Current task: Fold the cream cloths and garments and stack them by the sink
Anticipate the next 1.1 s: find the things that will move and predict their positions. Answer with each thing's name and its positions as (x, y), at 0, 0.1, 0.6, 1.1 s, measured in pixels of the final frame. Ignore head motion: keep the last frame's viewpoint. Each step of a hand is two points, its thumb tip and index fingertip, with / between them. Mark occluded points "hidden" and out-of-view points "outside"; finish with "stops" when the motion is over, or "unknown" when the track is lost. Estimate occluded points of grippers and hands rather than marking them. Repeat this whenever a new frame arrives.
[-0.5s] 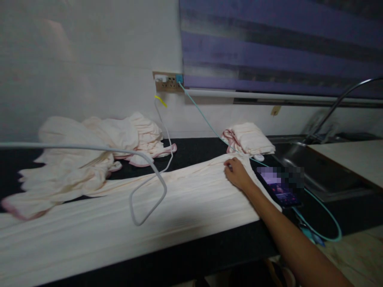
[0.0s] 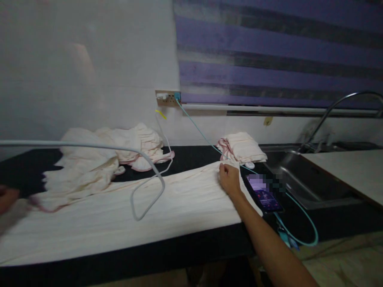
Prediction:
right hand: (220, 165)/(221, 175) (221, 165)/(224, 176) (219, 167)/(221, 178) (216, 176)/(219, 173)

